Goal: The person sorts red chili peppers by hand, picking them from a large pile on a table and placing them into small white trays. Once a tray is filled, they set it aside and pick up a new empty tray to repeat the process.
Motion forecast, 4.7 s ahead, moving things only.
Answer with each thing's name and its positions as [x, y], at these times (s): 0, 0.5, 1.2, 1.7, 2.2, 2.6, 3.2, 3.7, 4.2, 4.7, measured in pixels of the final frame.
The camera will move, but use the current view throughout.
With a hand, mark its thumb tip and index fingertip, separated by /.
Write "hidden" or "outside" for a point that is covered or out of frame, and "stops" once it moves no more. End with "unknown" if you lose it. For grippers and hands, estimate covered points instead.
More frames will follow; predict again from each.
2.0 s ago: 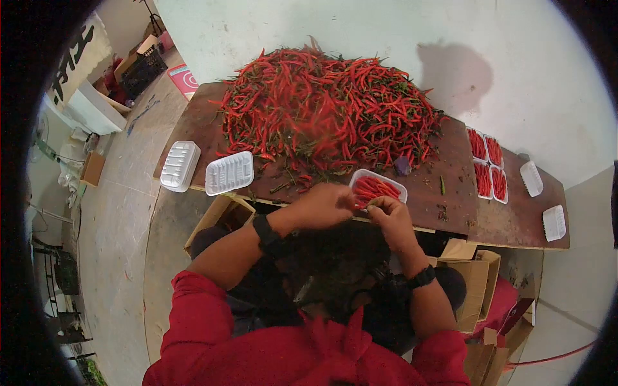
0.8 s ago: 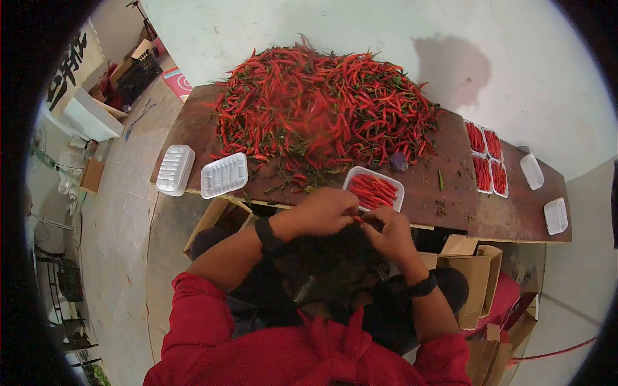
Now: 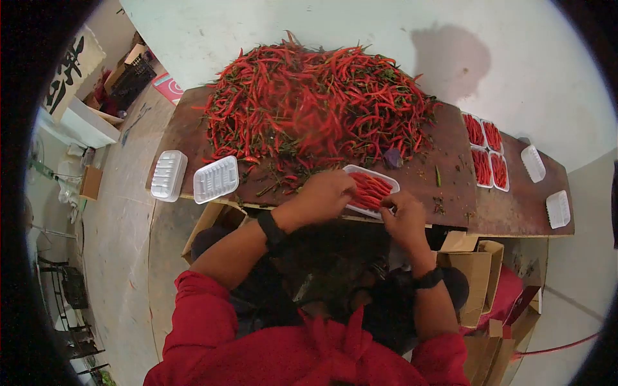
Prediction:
left hand: [348, 197]/[351, 191] [349, 197]/[352, 194] [359, 203]/[360, 195] [353, 198]/[356, 191] [352, 194]/[355, 192] [352, 194]/[354, 192] [348, 194]/[353, 190] [349, 194]/[353, 192] [352, 199]/[350, 197] [311, 150]/[311, 142]
right hand: [383, 209]/[384, 203] [382, 210]/[382, 202] [364, 210]/[367, 200] [383, 203]/[384, 196] [374, 207]/[376, 199] [372, 207]/[374, 199] [371, 206]/[371, 198] [368, 207]/[366, 197] [366, 205]/[365, 198] [369, 206]/[372, 200]

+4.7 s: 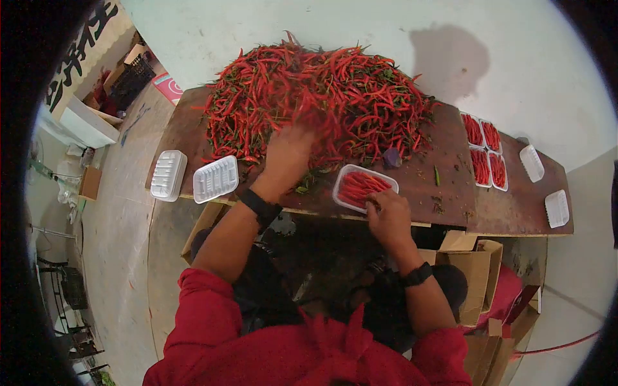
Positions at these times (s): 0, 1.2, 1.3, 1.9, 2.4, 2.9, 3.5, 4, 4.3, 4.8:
red chili pepper: hidden [351, 183] [359, 182] [375, 187] [384, 184] [361, 200] [363, 199] hidden hidden hidden
left hand: [310, 149]/[311, 142] [342, 188]/[342, 185] [345, 181]/[346, 179] [357, 210]/[359, 206] [356, 263]/[356, 259] [342, 200]/[341, 191] [346, 198]/[347, 193] [347, 201]/[352, 192] [350, 197]/[350, 194] [312, 151]/[310, 139]
right hand: [369, 205]/[371, 199] [365, 203]/[367, 194] [368, 200]/[372, 192] [370, 201]/[369, 195] [380, 193]/[377, 192] [376, 209]/[377, 200] [375, 210]/[376, 203] [374, 211]/[375, 203] [371, 208]/[373, 202] [378, 203]/[382, 196]

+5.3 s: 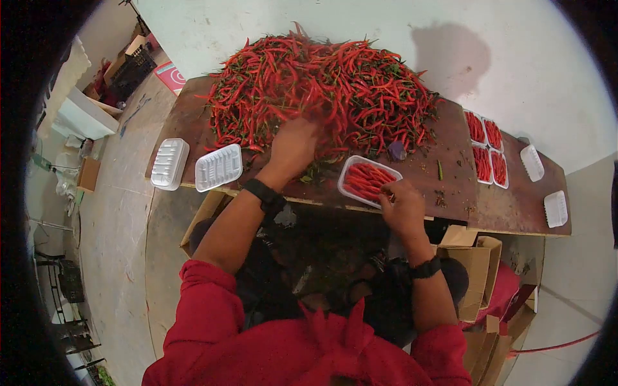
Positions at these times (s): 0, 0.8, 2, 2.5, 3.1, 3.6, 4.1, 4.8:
red chili pepper: hidden [358, 182] [344, 201] [363, 204] [375, 190] [374, 191] hidden hidden
left hand: [312, 141]/[312, 129] [347, 184]/[350, 175] [343, 203]/[341, 194] [355, 208]/[354, 199] [364, 192]/[366, 186] [357, 182]/[360, 177] [359, 189]/[362, 182] [361, 190]/[363, 187]
right hand: [383, 195]/[386, 189] [369, 193]/[373, 182] [358, 237]/[364, 233] [363, 215]/[366, 203] [381, 203]/[384, 193] [391, 201]/[393, 194] stops

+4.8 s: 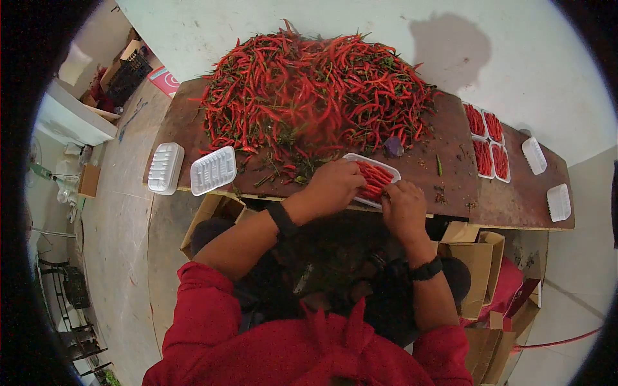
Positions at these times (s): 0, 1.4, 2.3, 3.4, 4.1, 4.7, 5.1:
red chili pepper: hidden hidden [341, 209] [372, 179] hidden hidden hidden
left hand: [356, 189]/[359, 186] [324, 157]/[324, 146] [336, 208]/[336, 203] [356, 169]/[355, 162] [357, 186]/[363, 178] [354, 182]/[360, 177] [306, 163]/[302, 161]
right hand: [386, 198]/[387, 192] [380, 195]/[383, 188] [343, 221]/[344, 213] [396, 190]/[399, 185] [386, 189]/[388, 184] stops

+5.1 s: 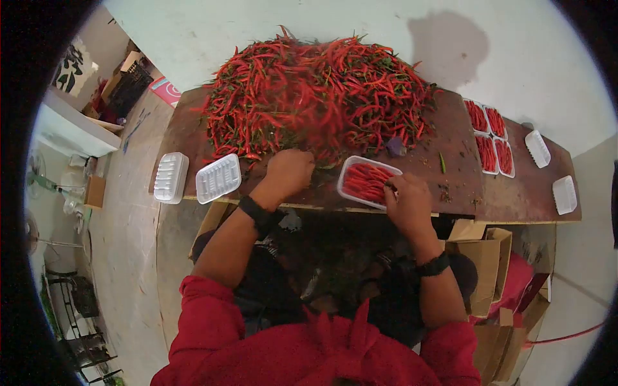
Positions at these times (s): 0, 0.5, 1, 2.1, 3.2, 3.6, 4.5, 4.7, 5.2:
red chili pepper: hidden [342, 203] [345, 212] [371, 180] hidden hidden hidden hidden hidden
left hand: [310, 167]/[306, 165] [326, 207]/[335, 201] [335, 209]/[342, 204] [353, 181]/[355, 171] [355, 174]/[362, 164] [361, 178]/[367, 171] [339, 163]/[338, 161] [319, 163]/[313, 159] [310, 165]/[308, 159]
right hand: [388, 188]/[391, 187] [364, 206]/[363, 192] [353, 220]/[353, 213] [385, 192]/[388, 177] [378, 191]/[377, 175] [377, 191]/[375, 174] [381, 193]/[381, 181] [381, 192]/[383, 179] [368, 201]/[369, 190]

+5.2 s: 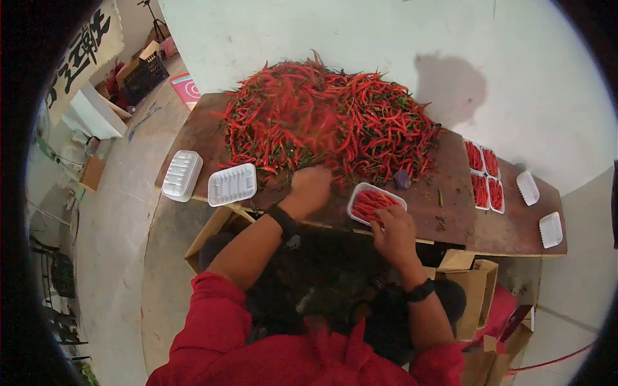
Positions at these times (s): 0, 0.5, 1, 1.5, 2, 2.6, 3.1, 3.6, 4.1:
red chili pepper: [336, 179] [332, 191] [360, 237] [375, 222] [380, 201] hidden hidden hidden hidden
left hand: [324, 185]/[322, 180] [318, 194]/[317, 184] [352, 235]/[350, 229] [367, 223]/[373, 211] [365, 193]/[369, 185] [366, 196]/[371, 191] [364, 198]/[375, 190] [368, 195]/[367, 194] [334, 162]/[334, 157]
right hand: [376, 224]/[378, 214] [373, 216]/[374, 199] [363, 246]/[367, 245] [380, 232]/[380, 228] [395, 210]/[394, 203] [391, 212]/[390, 203] [387, 211]/[384, 200] [387, 214]/[384, 202] [391, 212]/[389, 201]

